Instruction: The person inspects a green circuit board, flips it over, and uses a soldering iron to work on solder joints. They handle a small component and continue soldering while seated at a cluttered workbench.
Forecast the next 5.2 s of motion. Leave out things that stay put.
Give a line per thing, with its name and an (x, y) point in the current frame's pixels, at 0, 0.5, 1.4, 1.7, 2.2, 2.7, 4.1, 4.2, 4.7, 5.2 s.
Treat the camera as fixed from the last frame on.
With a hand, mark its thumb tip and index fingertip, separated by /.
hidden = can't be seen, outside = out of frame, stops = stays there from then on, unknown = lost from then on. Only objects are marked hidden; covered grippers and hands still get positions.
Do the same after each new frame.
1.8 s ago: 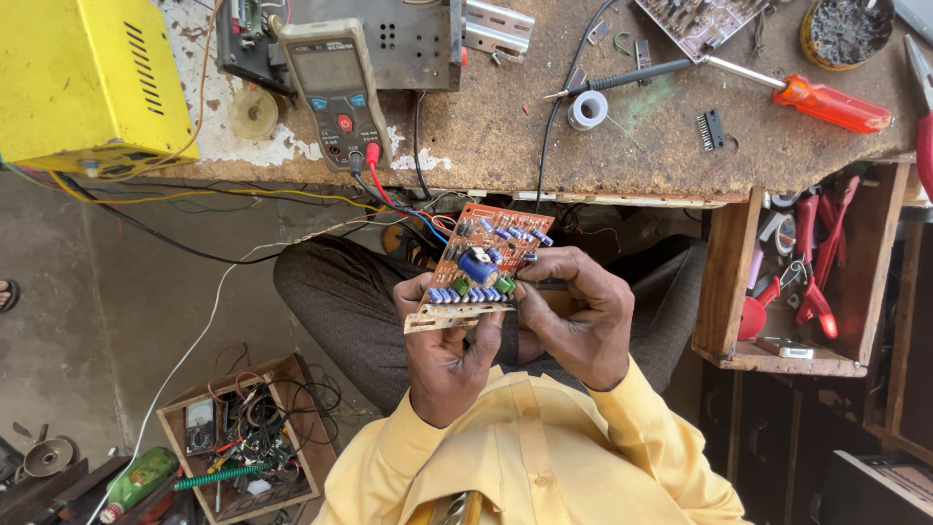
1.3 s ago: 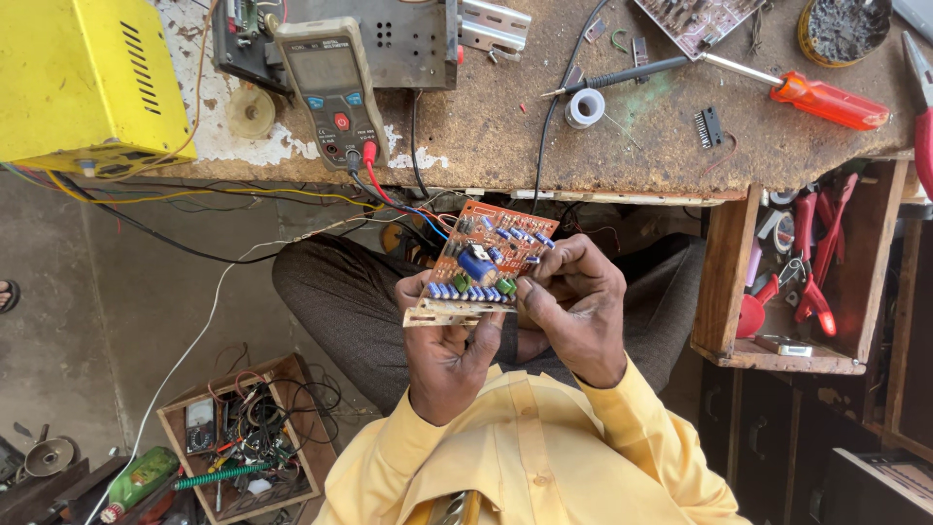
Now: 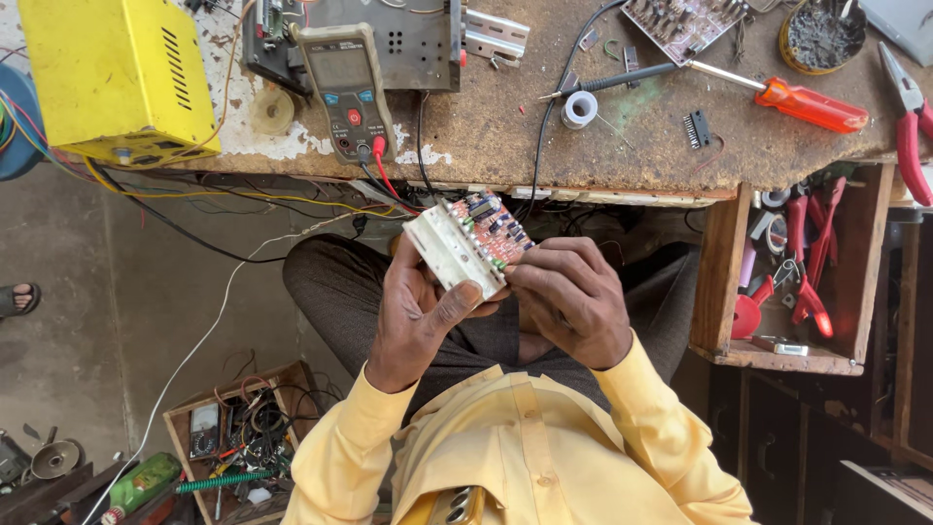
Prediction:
green circuit board with metal heat sink: (469, 248) (528, 210) (518, 210) stops
left hand: (473, 287)/(460, 224) (511, 315)/(509, 305) (524, 247)/(528, 235) (523, 249)/(527, 238) (522, 245)/(526, 234) stops
right hand: (520, 295)/(520, 269) (552, 251)/(545, 236) (549, 250)/(538, 239) (545, 248)/(539, 240) (542, 244)/(533, 231) (539, 243)/(535, 233) (546, 234)/(541, 239) (546, 236)/(541, 237) (544, 237)/(534, 226) (544, 235)/(531, 221)

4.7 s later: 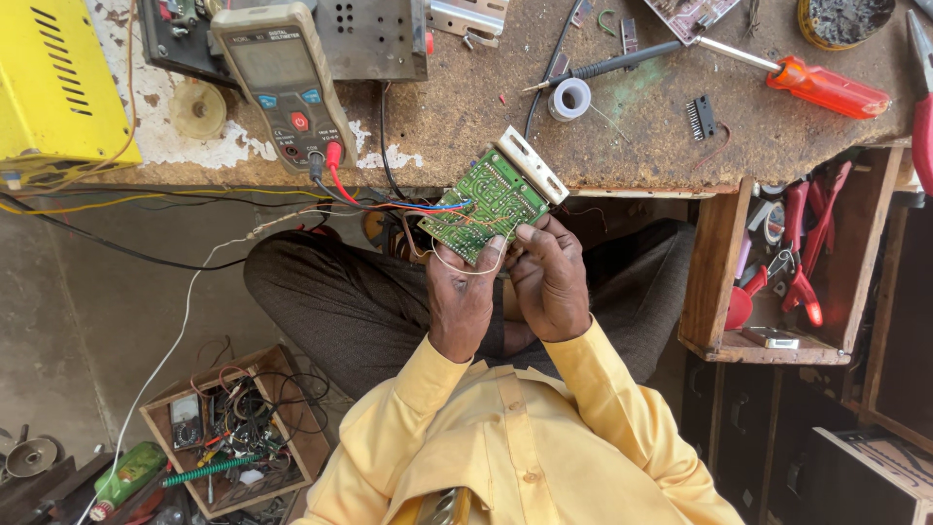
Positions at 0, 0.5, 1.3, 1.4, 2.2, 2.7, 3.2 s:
green circuit board with metal heat sink: (493, 200) (491, 200) (491, 200) (490, 201) (492, 153) (494, 163) (487, 160)
left hand: (498, 244)/(499, 228) (498, 245)/(500, 229) (497, 245)/(498, 229) (497, 245)/(500, 230) (524, 209)/(527, 210) (523, 247)/(519, 237) (520, 227)/(531, 231)
right hand: (527, 231)/(516, 219) (526, 230)/(512, 213) (524, 229)/(511, 210) (524, 229)/(510, 208) (561, 211)/(537, 179) (602, 149)/(622, 86) (584, 128)/(595, 74)

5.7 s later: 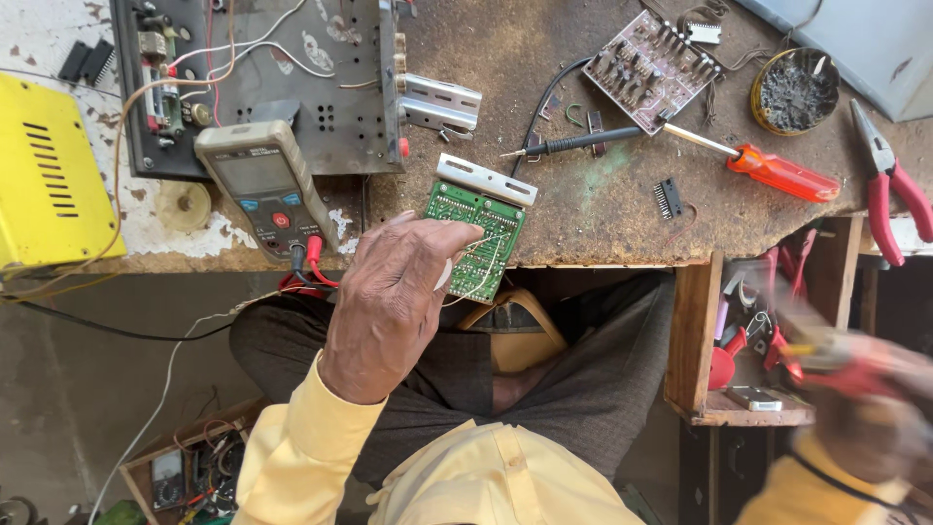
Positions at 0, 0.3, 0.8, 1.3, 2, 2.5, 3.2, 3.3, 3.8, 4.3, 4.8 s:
white solder wire spool: (443, 273) (457, 271) (456, 270) (456, 269) (456, 269) (459, 268) (465, 266) (465, 266) (465, 265) (454, 266) (458, 257)
red and black soldering iron: hidden (673, 314) (654, 304) (648, 308) (638, 314) (635, 316) (633, 317) (633, 317) (635, 317) (658, 321) (634, 315)
left hand: (446, 266)/(469, 226) (462, 263)/(482, 227) (463, 264)/(480, 226) (464, 262)/(480, 224) (464, 262)/(479, 227) (464, 264)/(482, 228) (470, 260)/(485, 225) stops

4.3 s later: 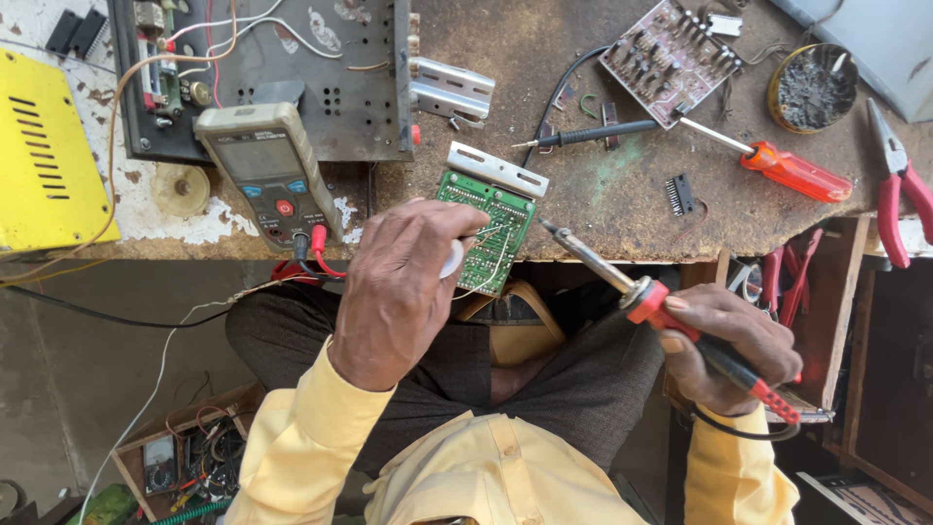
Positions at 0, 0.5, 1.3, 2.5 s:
white solder wire spool: (450, 258) (455, 252) (458, 252) (477, 243)
red and black soldering iron: (659, 311) (635, 305) (623, 309) outside
left hand: (464, 249)/(475, 217) (463, 246)/(478, 211) (464, 248)/(480, 213) (516, 239)/(523, 200)
right hand: (666, 328)/(681, 304) (633, 321)/(647, 296) (622, 325)/(634, 299) outside

